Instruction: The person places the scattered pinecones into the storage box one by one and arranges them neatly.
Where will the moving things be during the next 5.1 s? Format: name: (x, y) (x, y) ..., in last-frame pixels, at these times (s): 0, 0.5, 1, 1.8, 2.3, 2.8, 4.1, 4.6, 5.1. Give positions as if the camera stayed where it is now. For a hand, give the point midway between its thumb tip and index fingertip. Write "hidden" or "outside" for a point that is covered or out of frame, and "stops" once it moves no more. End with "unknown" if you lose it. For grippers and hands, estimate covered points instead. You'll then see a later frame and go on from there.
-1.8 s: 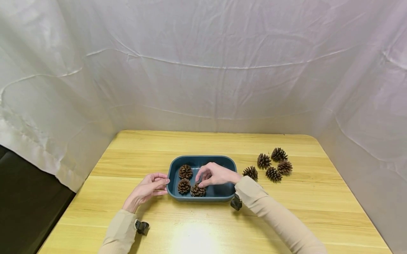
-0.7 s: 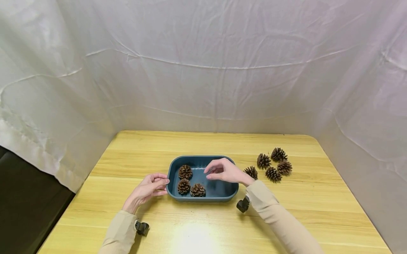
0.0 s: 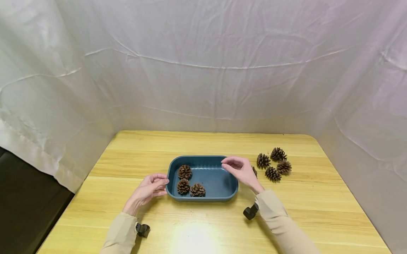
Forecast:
brown pinecone: (254, 171) (254, 171) (254, 171) (250, 173) (251, 172) (250, 171) (248, 166) (246, 162) (240, 158)
right hand: (223, 164) (241, 159) (252, 162) (249, 167) (248, 169) (247, 169) (246, 163) (243, 158) (238, 154)

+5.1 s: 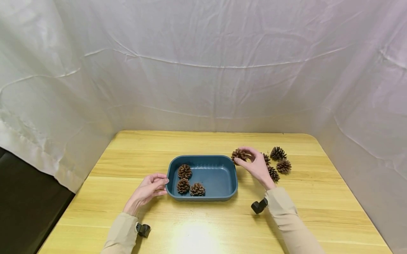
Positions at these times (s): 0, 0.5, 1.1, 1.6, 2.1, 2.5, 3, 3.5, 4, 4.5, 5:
brown pinecone: (239, 157) (227, 156) (214, 158) (207, 161) (204, 165) (203, 167) (201, 169) (199, 172) stops
right hand: (238, 154) (227, 153) (214, 156) (207, 159) (203, 163) (201, 165) (200, 167) (201, 165) (202, 165) (205, 164) (212, 161)

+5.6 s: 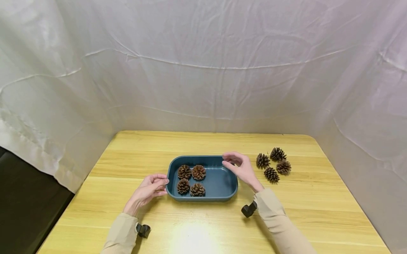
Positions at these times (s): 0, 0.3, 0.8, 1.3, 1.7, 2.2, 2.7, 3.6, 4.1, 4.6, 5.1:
right hand: (224, 159) (230, 158) (246, 159) (262, 162) (270, 165) (273, 169) (273, 171) (272, 174) (273, 173) (273, 171) (275, 168)

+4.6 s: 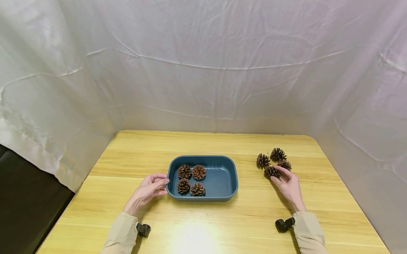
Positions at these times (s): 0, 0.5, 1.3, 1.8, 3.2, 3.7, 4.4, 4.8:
brown pinecone: (272, 173) (271, 170) (264, 165) (257, 164) (228, 168) (222, 173) (217, 181) (215, 183)
right hand: (273, 171) (275, 168) (270, 163) (261, 161) (227, 167) (219, 171) (213, 180) (211, 184)

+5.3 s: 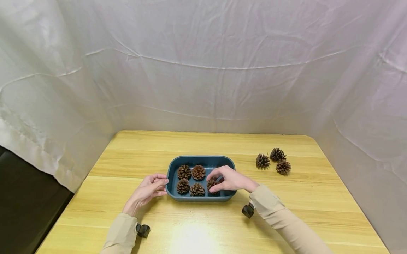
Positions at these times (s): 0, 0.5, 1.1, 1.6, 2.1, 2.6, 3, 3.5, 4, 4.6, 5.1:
right hand: (209, 186) (209, 185) (211, 181) (218, 172) (232, 161) (248, 157) (255, 155) (263, 155) (266, 156) stops

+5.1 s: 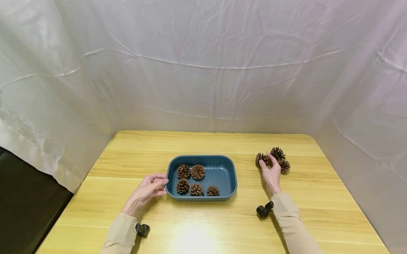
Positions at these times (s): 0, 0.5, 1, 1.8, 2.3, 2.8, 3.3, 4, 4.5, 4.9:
brown pinecone: (262, 160) (261, 161) (258, 161) (258, 156) (253, 152) (245, 150) (237, 152) (225, 157) (219, 163) (216, 166)
right hand: (265, 157) (264, 158) (263, 159) (262, 152) (258, 148) (249, 147) (241, 149) (228, 155) (221, 160) (217, 163)

